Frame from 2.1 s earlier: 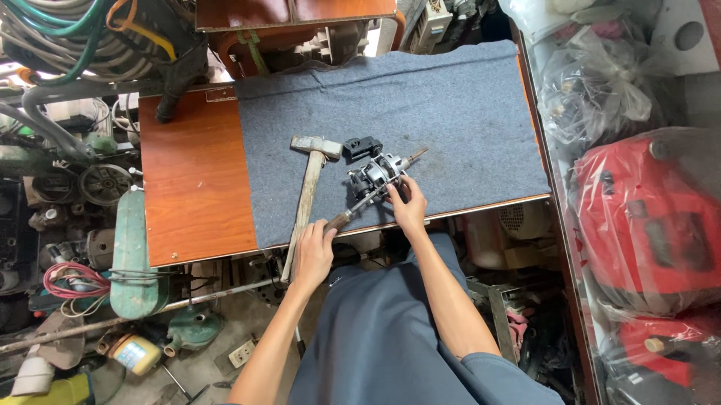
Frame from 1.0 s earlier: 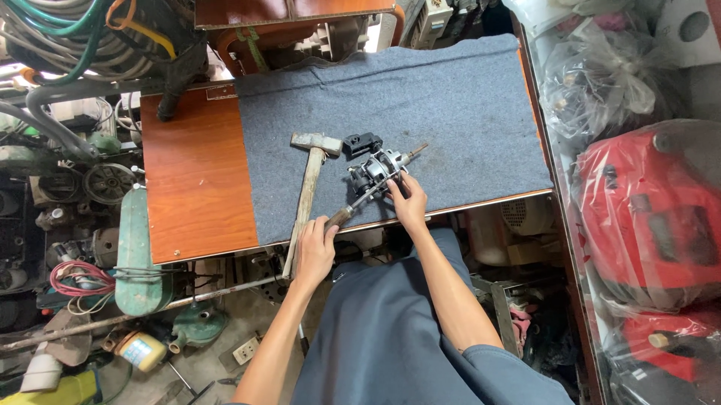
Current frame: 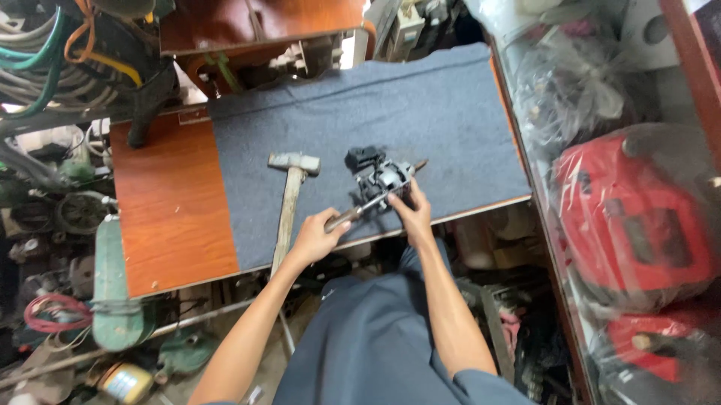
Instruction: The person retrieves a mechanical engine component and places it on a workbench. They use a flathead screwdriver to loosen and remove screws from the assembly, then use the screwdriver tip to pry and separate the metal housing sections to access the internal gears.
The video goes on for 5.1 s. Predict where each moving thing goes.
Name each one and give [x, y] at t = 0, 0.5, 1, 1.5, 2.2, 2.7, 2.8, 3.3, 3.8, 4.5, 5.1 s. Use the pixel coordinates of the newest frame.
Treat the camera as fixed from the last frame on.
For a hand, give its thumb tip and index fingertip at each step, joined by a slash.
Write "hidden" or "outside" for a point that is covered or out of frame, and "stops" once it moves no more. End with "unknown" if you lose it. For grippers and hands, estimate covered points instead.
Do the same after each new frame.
electric motor assembly with black switch: [385, 181] [386, 182] [386, 186] [386, 187] [385, 185] [384, 186] [383, 185] [386, 179] [379, 163] [380, 156] [386, 153]
brown-handled screwdriver: [355, 213] [363, 207] [361, 210] [357, 214] [355, 211] [357, 219] [359, 217] [356, 210] [349, 186] [352, 185] [356, 180]
left hand: [348, 225]/[341, 222] [361, 222]/[350, 205] [358, 214]/[351, 206] [352, 229]/[342, 219] [352, 230]/[335, 224] [347, 219]/[345, 241] [353, 230]/[346, 235] [340, 207]/[339, 225] [345, 199]/[333, 197] [351, 189]/[338, 199] [355, 196]/[337, 196]
right hand: [389, 198]/[402, 175] [377, 203]/[406, 170] [377, 204]/[403, 178] [373, 205]/[404, 175] [370, 205]/[409, 176] [372, 207]/[405, 176] [372, 206]/[405, 175] [372, 200]/[403, 172] [370, 181]/[396, 153] [371, 178]/[407, 143] [373, 177]/[412, 142]

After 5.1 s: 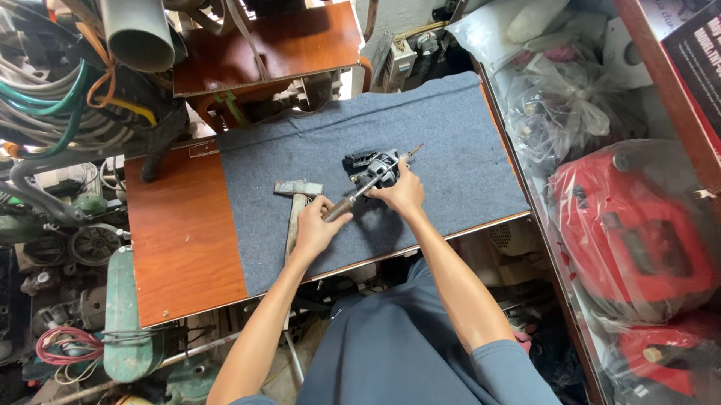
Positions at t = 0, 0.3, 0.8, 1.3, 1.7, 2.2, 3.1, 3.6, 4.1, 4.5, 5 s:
electric motor assembly with black switch: [380, 171] [379, 172] [381, 170] [382, 172] [382, 172] [385, 175] [386, 182] [384, 183] [384, 193] stops
brown-handled screwdriver: [350, 199] [350, 200] [350, 198] [352, 204] [350, 201] [353, 202] [359, 205] [357, 208] [360, 213] [364, 214] [363, 219]
left hand: [350, 215]/[334, 216] [346, 204]/[338, 211] [347, 207]/[336, 211] [350, 213]/[336, 215] [349, 208]/[333, 213] [350, 212]/[335, 210] [360, 220]/[338, 218] [356, 225]/[337, 216] [357, 229]/[337, 216] [361, 231]/[342, 214] [362, 234]/[341, 224]
right hand: [368, 195]/[404, 158] [369, 195]/[404, 160] [371, 195]/[406, 156] [372, 196]/[408, 157] [371, 196]/[407, 159] [373, 198]/[408, 164] [378, 203]/[415, 168] [377, 203]/[412, 173] [378, 208]/[393, 186] stops

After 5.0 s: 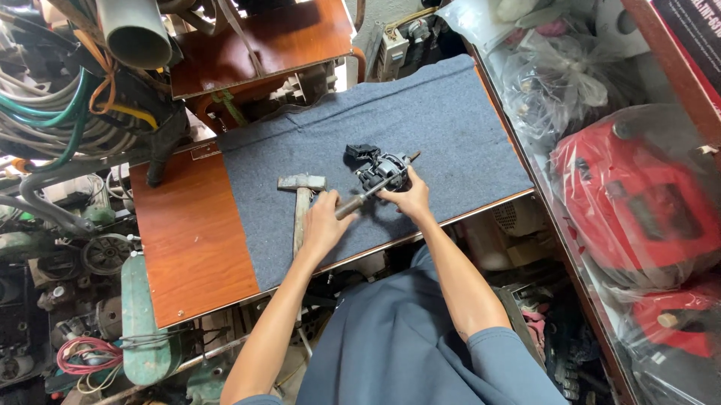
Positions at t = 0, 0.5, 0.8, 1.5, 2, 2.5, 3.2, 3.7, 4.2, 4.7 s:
electric motor assembly with black switch: [384, 174] [382, 173] [380, 174] [367, 175] stops
brown-handled screwdriver: [360, 199] [360, 199] [353, 195] [329, 177] stops
left hand: [360, 215]/[339, 206] [357, 215]/[336, 204] [350, 208]/[339, 210] [368, 187]/[363, 182] [359, 193]/[359, 184] [363, 178]/[359, 181] [358, 184]/[354, 181] [354, 191]/[356, 184] [355, 188]/[355, 181] [360, 189]/[358, 181]
right hand: [378, 192]/[393, 169] [376, 190]/[389, 168] [374, 193]/[389, 167] [367, 196]/[387, 167] [372, 197]/[381, 171] [383, 186]/[380, 174] [377, 180]/[377, 180] stops

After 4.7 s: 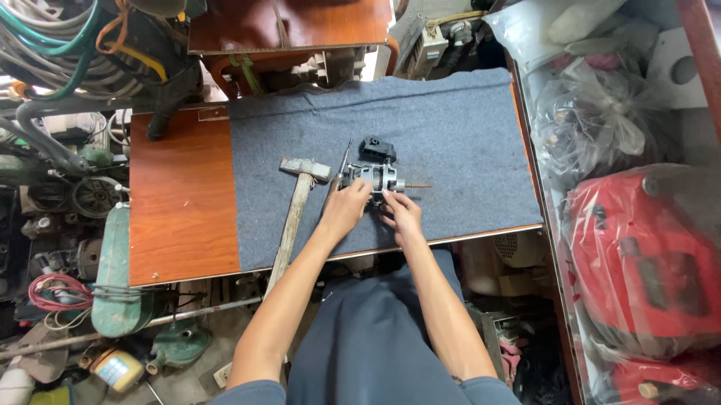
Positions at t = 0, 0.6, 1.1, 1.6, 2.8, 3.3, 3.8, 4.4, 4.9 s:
brown-handled screwdriver: [338, 178] [338, 178] [338, 178] [338, 178] [338, 213] stops
left hand: [367, 196]/[366, 188] [362, 198]/[367, 187] [356, 198]/[366, 187] [360, 194]/[369, 184] [318, 229]/[323, 207] stops
right hand: [385, 192]/[384, 194] [385, 194]/[385, 197] [383, 194]/[383, 197] [386, 191]/[385, 196] [404, 189]/[403, 189] stops

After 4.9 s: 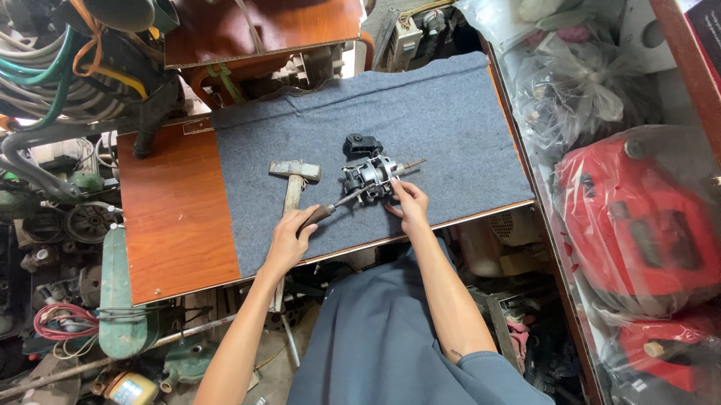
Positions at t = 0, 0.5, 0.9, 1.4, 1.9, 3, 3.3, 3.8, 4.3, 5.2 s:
brown-handled screwdriver: [329, 208] [330, 211] [332, 210] [333, 210] [333, 211] [336, 212] [340, 211] [346, 214] [353, 220] [356, 229]
left hand: [315, 227]/[316, 206] [315, 228]/[318, 208] [317, 228]/[319, 208] [318, 229]/[320, 209] [318, 229]/[321, 210] [322, 228]/[321, 210] [326, 221]/[319, 219] [345, 225]/[331, 222] [352, 230]/[337, 226] [350, 230]/[339, 237]
right hand: [393, 181]/[391, 185] [392, 181]/[391, 185] [394, 180]/[393, 184] [394, 181]/[394, 184] [396, 180]/[395, 184] [397, 181]/[396, 186] [386, 191]/[396, 174] [370, 213]/[405, 169] [372, 202]/[403, 171] [371, 206]/[400, 172]

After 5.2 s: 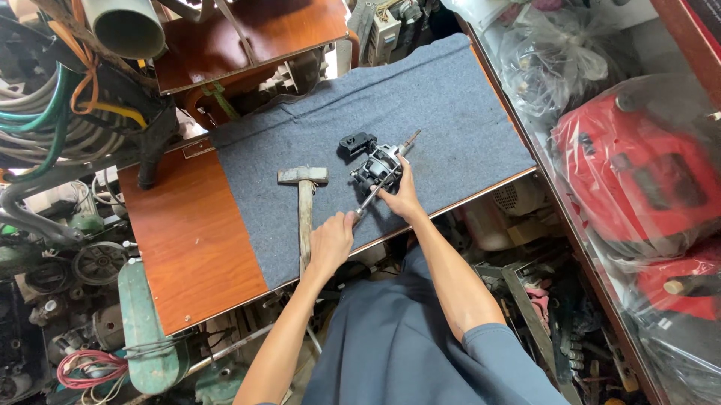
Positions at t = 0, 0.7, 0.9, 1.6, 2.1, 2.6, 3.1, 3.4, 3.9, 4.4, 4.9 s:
electric motor assembly with black switch: [379, 169] [380, 166] [379, 167] [381, 174] [395, 164] [396, 163] [409, 176] [419, 210] stops
brown-handled screwdriver: [358, 213] [355, 208] [356, 212] [349, 190] stops
small metal screw: hidden hidden hidden hidden hidden hidden hidden hidden [467, 193] [505, 133] [505, 133]
left hand: [353, 215]/[342, 223] [357, 216]/[340, 218] [361, 218]/[341, 219] [357, 199]/[347, 196] [390, 183]/[386, 179] [390, 186]/[385, 181] [383, 195]/[379, 198] [412, 206]/[408, 209] [439, 191]/[443, 194] [454, 154]/[451, 149] [436, 174]/[431, 171]
right hand: [371, 189]/[399, 153] [374, 190]/[399, 154] [374, 191]/[398, 154] [370, 198]/[397, 162] [378, 190]/[401, 158] [383, 188]/[402, 157] [380, 197]/[406, 159] [415, 204]/[424, 178] [449, 208]/[451, 185] [463, 159]/[467, 143] [450, 167]/[455, 149]

